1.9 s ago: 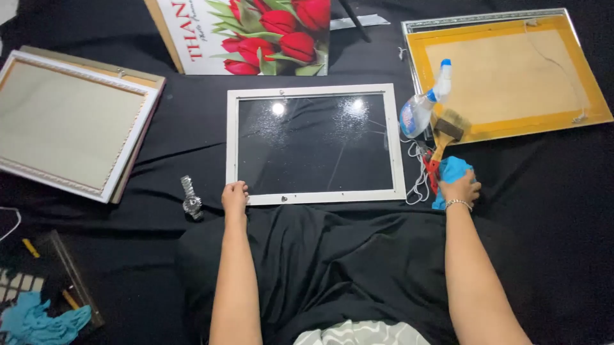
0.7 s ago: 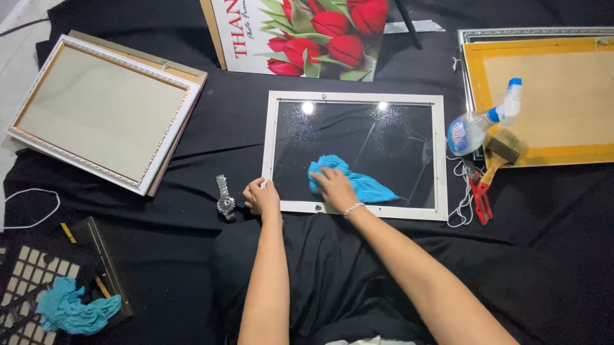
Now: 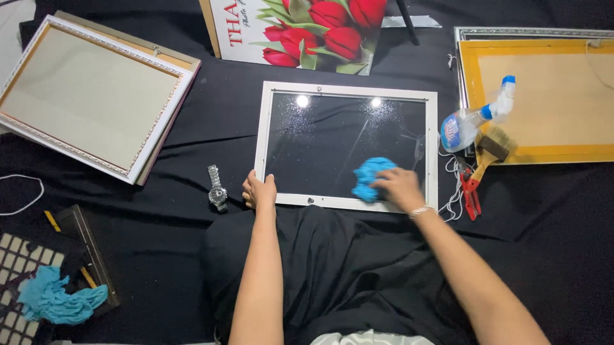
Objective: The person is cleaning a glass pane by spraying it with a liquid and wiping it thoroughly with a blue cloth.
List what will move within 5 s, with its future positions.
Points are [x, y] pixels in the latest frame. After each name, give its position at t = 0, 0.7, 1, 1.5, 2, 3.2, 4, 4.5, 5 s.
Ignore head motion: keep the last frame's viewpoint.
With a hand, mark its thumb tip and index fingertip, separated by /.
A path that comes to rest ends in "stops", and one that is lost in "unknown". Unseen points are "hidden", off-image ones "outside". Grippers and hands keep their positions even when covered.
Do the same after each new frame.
blue cloth: [372, 177] [336, 176] [299, 167] [341, 166] [310, 170] [332, 168] [307, 164] [300, 166] [338, 167]
left hand: [270, 175]/[254, 171] [256, 168]/[258, 173] [247, 169]/[257, 173] [250, 168]/[257, 173] [247, 167]/[266, 171] [250, 166]/[267, 172] [249, 165]/[262, 170] [245, 167]/[265, 173] [249, 169]/[267, 176]
right hand: [390, 192]/[375, 187] [318, 183]/[311, 181] [265, 182]/[265, 178] [349, 185]/[340, 180] [280, 181]/[272, 173] [298, 175]/[295, 178] [281, 183]/[282, 182] [270, 178]/[271, 181] [337, 181]/[336, 189]

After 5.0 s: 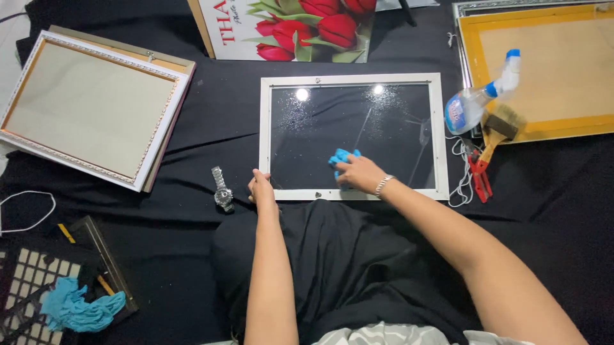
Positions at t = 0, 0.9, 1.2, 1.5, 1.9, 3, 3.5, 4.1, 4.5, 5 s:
blue cloth: [343, 161] [420, 170] [372, 165] [308, 162] [318, 148] [379, 159] [296, 146] [412, 131] [332, 124] [287, 128]
left hand: [254, 171]/[273, 176] [254, 171]/[260, 177] [256, 170]/[261, 174] [259, 168]/[267, 171] [263, 170]/[268, 175] [281, 175]/[267, 173] [278, 182]/[272, 176] [279, 182]/[272, 176] stops
right hand: [344, 176]/[343, 183] [416, 185]/[411, 181] [346, 176]/[342, 175] [279, 169]/[274, 164] [317, 159]/[312, 156] [359, 160]/[355, 148] [291, 152]/[284, 150] [403, 135]/[414, 124] [326, 138]/[323, 126] [295, 125]/[289, 120]

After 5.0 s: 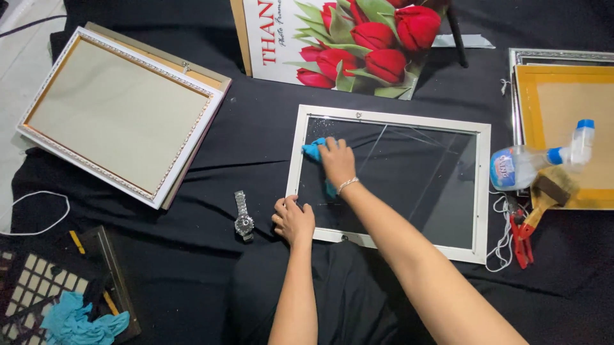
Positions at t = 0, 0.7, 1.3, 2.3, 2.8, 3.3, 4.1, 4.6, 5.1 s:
blue cloth: [318, 155] [446, 168] [318, 152] [398, 157] [424, 153] [421, 153] [424, 146] [436, 146] [346, 145]
right hand: [326, 153]/[320, 147] [447, 155]/[467, 146] [312, 160]/[308, 149] [416, 146]/[405, 134] [437, 139]/[436, 136] [435, 143]/[424, 138] [431, 151]/[428, 136] [437, 151]/[437, 141] [321, 140]/[316, 128]

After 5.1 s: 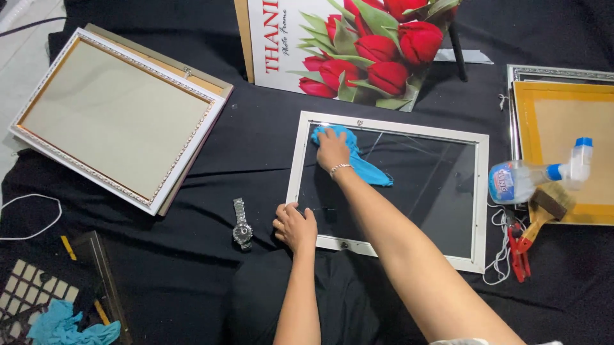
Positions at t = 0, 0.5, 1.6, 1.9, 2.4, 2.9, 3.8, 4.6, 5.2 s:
blue cloth: [349, 153] [407, 156] [323, 185] [403, 188] [424, 194] [308, 194] [408, 195] [336, 206] [343, 211]
left hand: [307, 211]/[297, 207] [307, 212]/[298, 209] [304, 213]/[297, 208] [303, 215]/[298, 208] [302, 214]/[298, 207] [298, 215]/[298, 208] [296, 215]/[296, 205] stops
right hand: [324, 147]/[320, 135] [411, 169]/[409, 152] [312, 197]/[302, 181] [408, 201]/[406, 185] [413, 204]/[421, 188] [310, 215]/[300, 202] [401, 214]/[401, 196] [353, 215]/[343, 212] [325, 219]/[316, 218]

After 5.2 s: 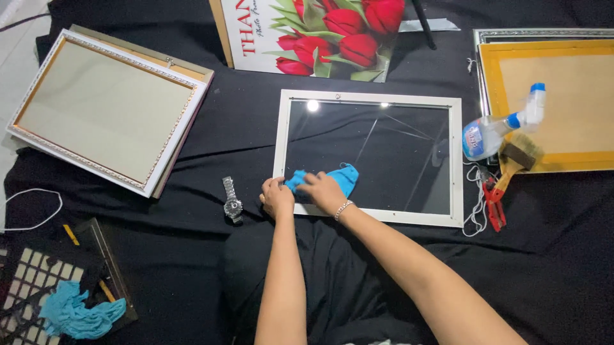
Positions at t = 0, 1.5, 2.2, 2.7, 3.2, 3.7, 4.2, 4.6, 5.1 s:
blue cloth: [326, 180] [329, 189] [394, 197] [407, 197] [330, 188] [340, 189] [433, 200] [417, 195] [328, 187]
left hand: [280, 188]/[286, 181] [282, 179]/[285, 179] [283, 180]/[285, 181] [282, 179]/[283, 180] [267, 172]/[283, 179] stops
right hand: [310, 189]/[301, 189] [297, 193]/[294, 193] [408, 204]/[404, 206] [398, 201]/[395, 200] [298, 188]/[296, 189] [339, 192]/[340, 197] [447, 208]/[440, 207] [397, 198]/[393, 197] [298, 184]/[293, 183]

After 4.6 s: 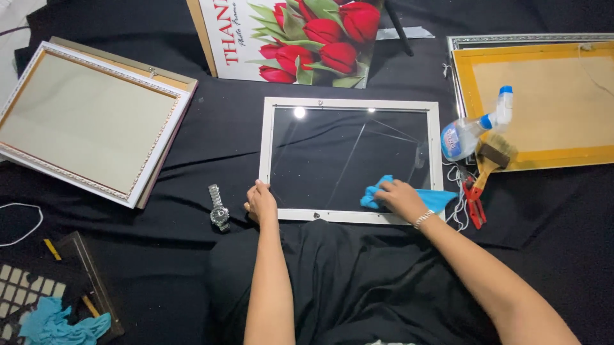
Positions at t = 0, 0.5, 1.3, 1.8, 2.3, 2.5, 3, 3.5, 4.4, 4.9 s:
blue cloth: [403, 196] [316, 191] [424, 180] [366, 183] [295, 164] [344, 162] [408, 159] [286, 152] [393, 130] [292, 154]
left hand: [257, 180]/[271, 186] [256, 180]/[271, 185] [258, 180]/[273, 186] [266, 177]/[275, 181] [266, 177]/[274, 180] [267, 177]/[274, 180] [268, 177]/[273, 181] [271, 177]/[274, 179] stops
right hand: [385, 200]/[380, 198] [286, 189]/[281, 188] [426, 180]/[428, 173] [345, 175]/[346, 169] [294, 165]/[291, 163] [350, 159]/[345, 155] [411, 156]/[411, 150] [284, 160]/[281, 153] [395, 136]/[394, 129] [290, 155]/[288, 152]

